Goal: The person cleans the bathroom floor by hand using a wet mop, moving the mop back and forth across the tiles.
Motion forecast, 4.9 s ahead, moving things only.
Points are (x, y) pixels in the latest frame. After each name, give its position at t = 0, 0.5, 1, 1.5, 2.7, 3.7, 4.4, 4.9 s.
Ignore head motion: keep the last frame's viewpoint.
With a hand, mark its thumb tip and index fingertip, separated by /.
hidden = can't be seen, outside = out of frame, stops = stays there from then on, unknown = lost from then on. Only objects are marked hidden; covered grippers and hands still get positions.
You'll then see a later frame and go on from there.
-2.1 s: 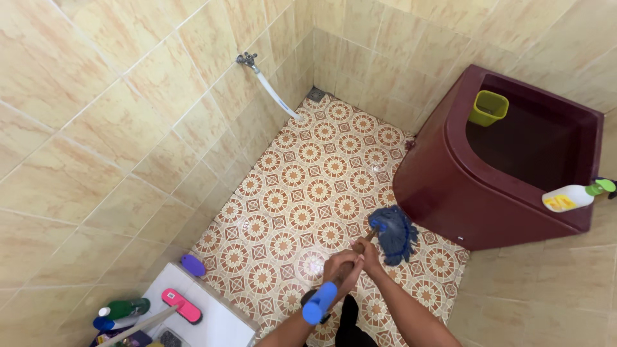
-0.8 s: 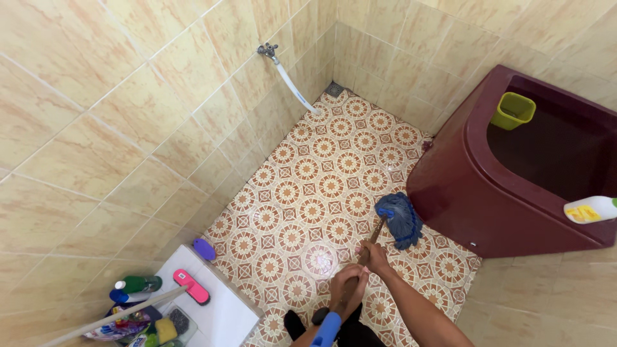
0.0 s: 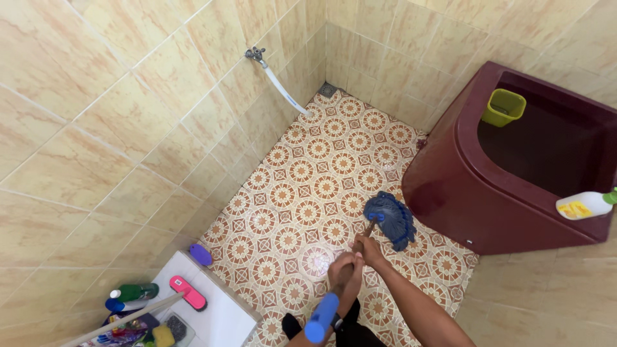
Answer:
blue string mop with wooden handle: (369, 229) (370, 220) (369, 212) (359, 204) (352, 188) (361, 166) (366, 161) (361, 162)
left hand: (360, 255)/(360, 263) (360, 239)/(361, 246) (358, 232)/(360, 242) (343, 221)/(344, 227) (337, 198)/(337, 204) (355, 179)/(355, 187) (364, 186)/(363, 191) (356, 167)/(356, 174)
right hand: (347, 245)/(355, 246) (347, 238)/(355, 240) (348, 230)/(352, 230) (340, 225)/(344, 221) (336, 208)/(337, 205) (345, 189)/(348, 187) (357, 171)/(351, 180) (349, 180)/(348, 181)

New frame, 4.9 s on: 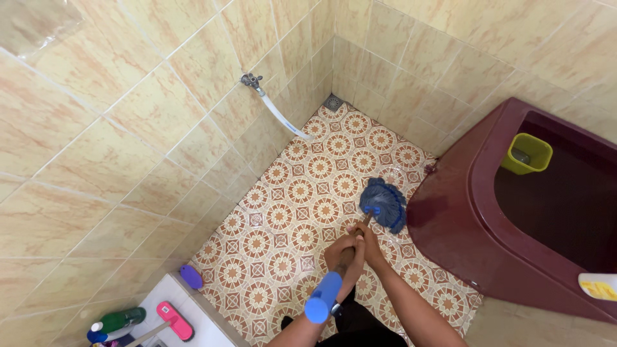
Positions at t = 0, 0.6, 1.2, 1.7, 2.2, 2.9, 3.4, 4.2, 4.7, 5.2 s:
blue string mop with wooden handle: (366, 221) (374, 207) (372, 207) (371, 206) (363, 208) (355, 221) (358, 198) (371, 187) (383, 185) (387, 181)
left hand: (360, 237)/(360, 245) (374, 238)/(374, 246) (374, 226)/(374, 236) (373, 222)/(372, 231) (372, 238)/(364, 247) (358, 264)/(349, 277) (353, 215)/(351, 224) (362, 218)/(358, 226) (379, 205)/(376, 215) (382, 213)/(380, 222)
right hand: (352, 231)/(351, 232) (364, 208)/(361, 221) (364, 215)/(358, 219) (355, 229)/(356, 214) (356, 216)/(351, 214) (349, 227)/(352, 234) (339, 210)/(340, 203) (353, 209)/(356, 202) (367, 201)/(367, 199) (365, 206)/(370, 197)

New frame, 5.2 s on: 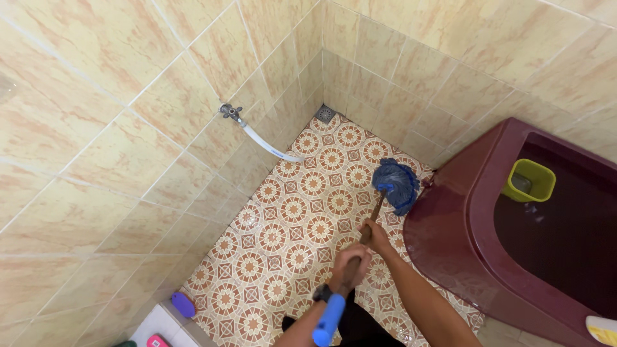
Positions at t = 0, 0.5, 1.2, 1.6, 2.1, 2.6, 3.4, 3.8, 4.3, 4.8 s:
blue string mop with wooden handle: (376, 211) (377, 207) (374, 203) (370, 200) (370, 199) (358, 205) (353, 203) (354, 196) (347, 199) (344, 199)
left hand: (371, 252)/(369, 262) (368, 230)/(371, 237) (367, 231)/(368, 240) (363, 229)/(367, 235) (364, 229)/(363, 233) (345, 222)/(349, 231) (346, 225)/(348, 233) (348, 226)/(350, 231) (333, 221)/(336, 228) (335, 223)/(338, 230)
right hand: (356, 233)/(360, 225) (356, 218)/(362, 217) (354, 220)/(357, 214) (351, 219)/(354, 212) (351, 216)/(353, 212) (340, 221)/(344, 215) (339, 220)/(342, 215) (336, 213)/(344, 212) (329, 215)/(331, 210) (327, 214)/(333, 213)

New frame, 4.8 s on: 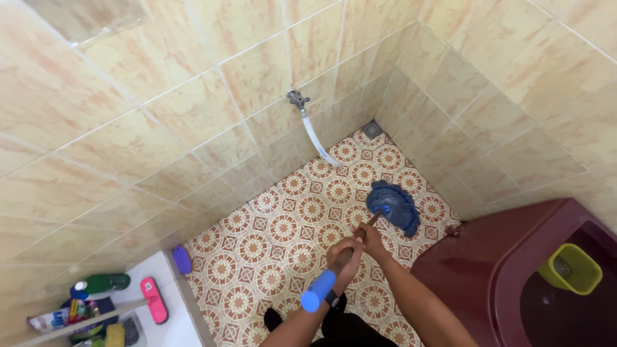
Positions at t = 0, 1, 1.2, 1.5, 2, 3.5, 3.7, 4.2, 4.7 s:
blue string mop with wooden handle: (372, 221) (352, 230) (352, 234) (339, 238) (341, 233) (364, 191) (362, 194) (364, 186) (361, 190)
left hand: (360, 242)/(361, 249) (340, 261)/(339, 269) (338, 271)/(335, 279) (321, 273)/(319, 278) (322, 259)/(322, 265) (360, 211)/(359, 216) (356, 206)/(355, 211) (369, 225)/(368, 227) (358, 202)/(354, 208)
right hand: (348, 229)/(354, 231) (333, 244)/(336, 238) (340, 235)/(340, 241) (332, 236)/(329, 240) (318, 244)/(325, 239) (351, 196)/(348, 202) (345, 211)/(349, 206) (355, 194)/(352, 200) (346, 211)/(346, 204)

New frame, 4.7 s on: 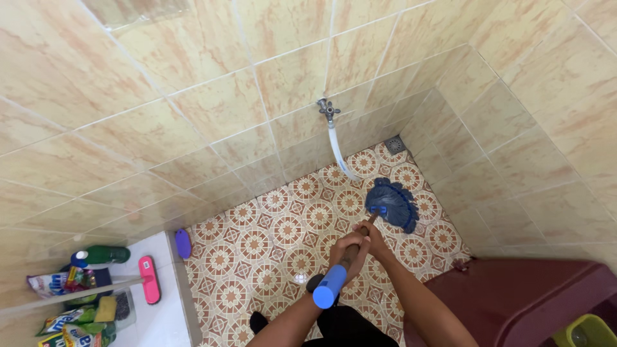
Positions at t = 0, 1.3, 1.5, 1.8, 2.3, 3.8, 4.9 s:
blue string mop with wooden handle: (371, 220) (363, 208) (358, 206) (347, 212) (346, 205) (309, 221) (284, 238)
left hand: (367, 238)/(363, 242) (355, 239)/(355, 248) (354, 240)/(354, 244) (339, 229)/(341, 234) (348, 245)/(348, 254) (294, 248)/(295, 263) (273, 269)/(275, 278)
right hand: (352, 235)/(352, 227) (342, 223)/(348, 224) (340, 223)/(343, 222) (332, 230)/(333, 224) (335, 219)/(335, 222) (295, 244)/(298, 236) (272, 257)/(277, 251)

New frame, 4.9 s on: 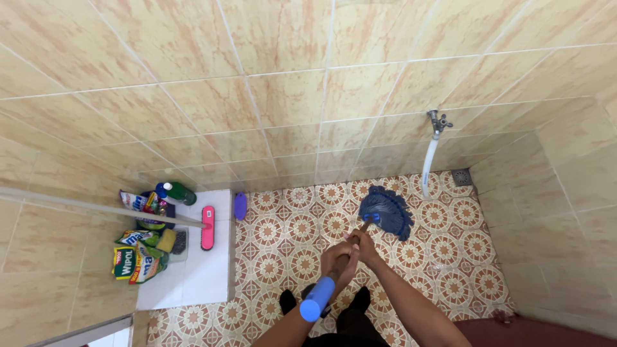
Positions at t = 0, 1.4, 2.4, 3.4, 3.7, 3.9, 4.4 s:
blue string mop with wooden handle: (364, 227) (347, 234) (354, 240) (307, 251) (296, 251) (290, 252) (297, 244)
left hand: (357, 247)/(355, 255) (335, 279)/(329, 288) (344, 278)/(336, 285) (285, 289)/(278, 298) (271, 283)/(262, 292) (268, 280)/(258, 290) (276, 279)/(268, 290)
right hand: (342, 241)/(347, 238) (332, 247)/(334, 252) (339, 243)/(337, 251) (291, 256)/(299, 263) (276, 257)/(283, 259) (273, 261)/(279, 263) (282, 250)/(287, 254)

